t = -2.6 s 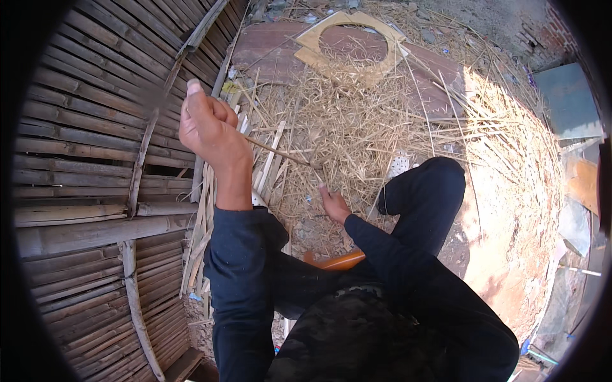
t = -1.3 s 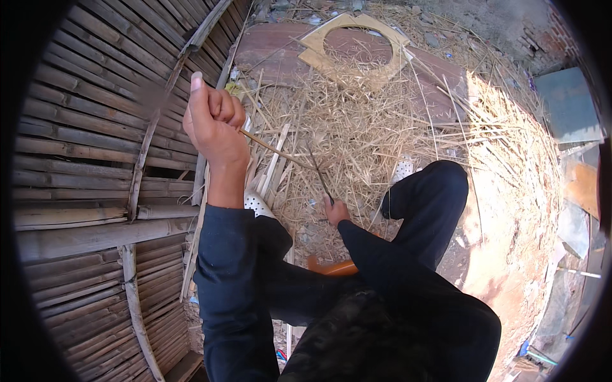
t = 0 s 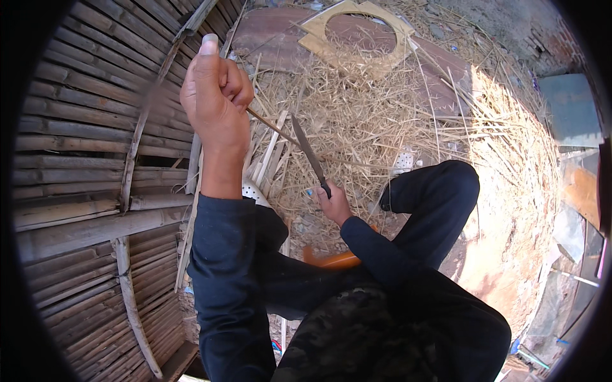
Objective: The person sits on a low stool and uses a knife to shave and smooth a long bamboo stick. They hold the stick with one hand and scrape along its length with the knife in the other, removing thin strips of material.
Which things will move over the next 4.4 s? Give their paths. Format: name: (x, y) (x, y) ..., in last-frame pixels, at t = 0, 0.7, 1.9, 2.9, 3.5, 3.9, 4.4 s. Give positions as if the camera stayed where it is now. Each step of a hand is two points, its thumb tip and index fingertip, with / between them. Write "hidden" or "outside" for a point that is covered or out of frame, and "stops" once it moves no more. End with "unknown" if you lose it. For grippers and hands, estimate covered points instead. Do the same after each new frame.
long bamboo stick: (290, 139) (291, 163) (292, 154) (311, 150) (307, 154) (299, 155) (303, 153)
large dark-bladed knife: (312, 158) (295, 166) (319, 178) (310, 163) (299, 166) (298, 169) (330, 177)
left hand: (206, 45)/(216, 84) (160, 137)/(171, 163) (150, 102)/(163, 124) (193, 113)/(189, 133) (179, 115)/(182, 137) (177, 120)/(179, 141) (180, 116)/(184, 137)
right hand: (318, 187)/(323, 195) (302, 201)/(303, 210) (316, 195)/(311, 212) (315, 173)/(321, 198) (303, 186)/(307, 204) (311, 191)/(311, 200) (329, 190)/(331, 204)

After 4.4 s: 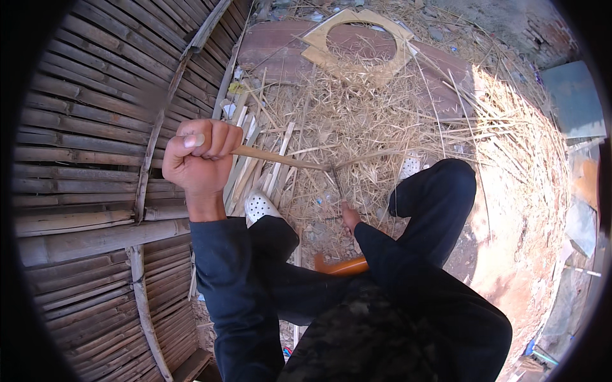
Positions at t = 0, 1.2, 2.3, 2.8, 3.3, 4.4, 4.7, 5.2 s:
long bamboo stick: (301, 164) (295, 163) (295, 159) (294, 159) (282, 150) (286, 158) (289, 153) (289, 152)
large dark-bladed knife: (338, 186) (303, 176) (322, 180) (342, 191) (304, 157) (307, 166) (290, 152) (312, 172)
left hand: (189, 136)/(194, 154) (169, 108)/(202, 124) (178, 98)/(192, 132) (177, 96)/(201, 122) (171, 104)/(185, 85) (187, 120)/(200, 159) (191, 120)/(199, 156) (183, 105)/(196, 142)
right hand: (338, 198)/(341, 212) (305, 199)/(308, 210) (322, 195)/(323, 210) (341, 201)/(346, 212) (318, 195)/(320, 213) (312, 193)/(313, 213) (304, 190)/(306, 210) (318, 186)/(322, 205)

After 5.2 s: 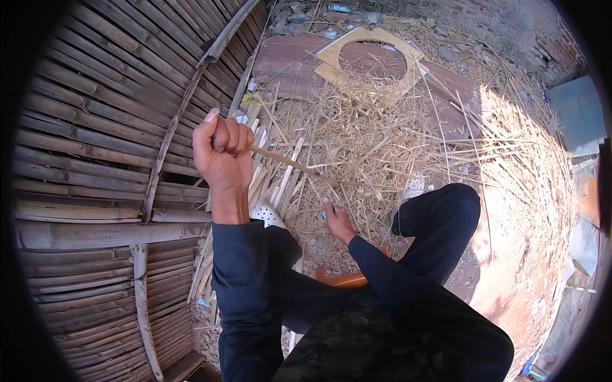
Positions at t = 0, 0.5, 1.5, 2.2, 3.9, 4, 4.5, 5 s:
long bamboo stick: (301, 167) (305, 177) (312, 171) (302, 176) (306, 178) (309, 181) (298, 187) (295, 180)
large dark-bladed knife: (321, 186) (321, 194) (330, 195) (317, 190) (331, 194) (329, 194) (338, 165) (322, 187)
left hand: (205, 114)/(215, 149) (201, 117)/(222, 142) (201, 128)/(211, 158) (186, 129)/(215, 142) (222, 129)/(246, 148) (204, 136)/(236, 159) (180, 137)/(217, 160) (194, 126)/(225, 151)
right hand: (326, 200)/(329, 219) (319, 205)/(319, 224) (327, 207)/(328, 224) (324, 212)/(326, 225) (334, 212)/(334, 220) (333, 214)/(335, 219) (331, 220)/(332, 225) (325, 204)/(323, 221)

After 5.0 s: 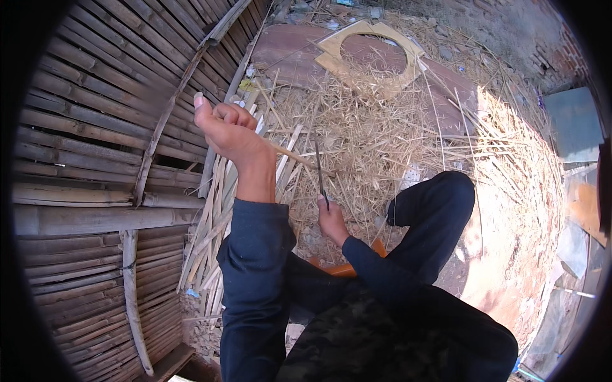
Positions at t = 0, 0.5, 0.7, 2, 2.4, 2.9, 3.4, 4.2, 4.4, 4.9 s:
long bamboo stick: (302, 160) (301, 155) (312, 154) (305, 163) (303, 162) (314, 160) (322, 154) (319, 154) (330, 152) (325, 156)
large dark-bladed knife: (320, 174) (317, 166) (293, 151) (277, 170) (311, 180) (290, 165) (293, 157) (324, 182) (288, 145) (281, 159)
left hand: (199, 99)/(229, 129) (193, 96)/(223, 123) (194, 93)/(223, 119) (169, 123)/(200, 141) (180, 112)/(210, 135) (184, 108)/(223, 124) (193, 99)/(233, 110) (193, 111)/(242, 123) (212, 96)/(251, 130) (184, 112)/(226, 140)
right hand: (323, 191)/(321, 209) (319, 192)/(316, 214) (303, 194)/(300, 206) (289, 212)/(290, 217) (312, 204)/(312, 212) (293, 188)/(292, 202) (294, 183)/(290, 198) (325, 201)/(322, 220) (299, 194)/(294, 211) (289, 187)/(285, 205)

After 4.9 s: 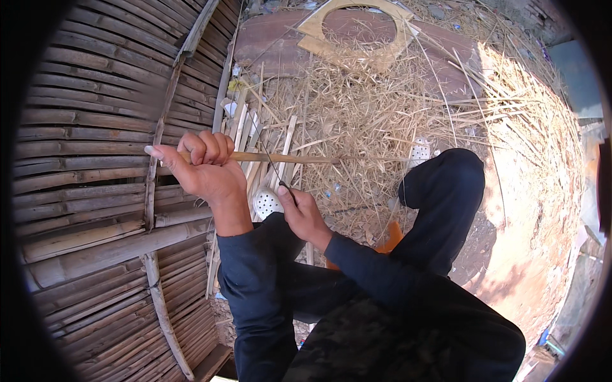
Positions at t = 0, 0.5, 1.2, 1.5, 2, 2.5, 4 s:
long bamboo stick: (301, 159) (299, 161) (304, 155) (311, 155) (302, 159) (300, 162) (234, 174)
large dark-bladed knife: (270, 160) (272, 150) (313, 148) (273, 137) (302, 156) (340, 173) (363, 200)
left hand: (145, 154)/(195, 166) (155, 156)/(207, 166) (159, 150)/(215, 158) (158, 150)/(216, 156) (161, 156)/(215, 162) (152, 148)/(207, 157) (90, 293)/(111, 283)
right hand: (282, 190)/(284, 206) (293, 182)/(298, 197) (324, 179)/(326, 204) (301, 186)/(306, 208) (313, 178)/(319, 195) (344, 190)/(345, 198) (381, 215)/(390, 220)

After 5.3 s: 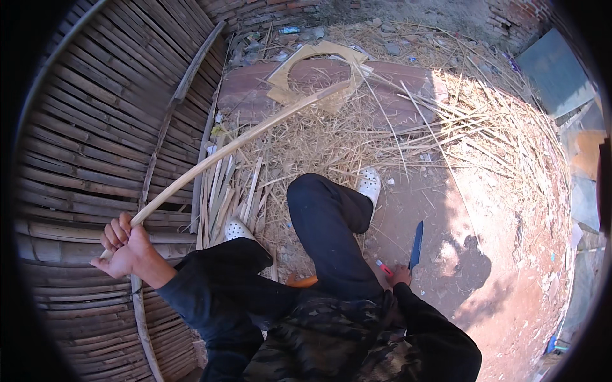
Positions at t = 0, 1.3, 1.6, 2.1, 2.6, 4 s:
long bamboo stick: (244, 138) (236, 138) (242, 132) (219, 136) (229, 157) (248, 172)
red utility cutter: (384, 268) (272, 130) (259, 127) (246, 115) (255, 136) (271, 117)
left hand: (92, 260)/(113, 250) (151, 264)/(163, 255) (133, 283)/(137, 275) (229, 150)/(239, 153) (232, 166)/(245, 165) (251, 202)/(260, 199)
right hand: (387, 276)/(397, 268) (268, 102)/(260, 109) (244, 114)/(240, 124) (230, 126)/(249, 126) (251, 146)/(257, 136) (261, 126)/(283, 118)

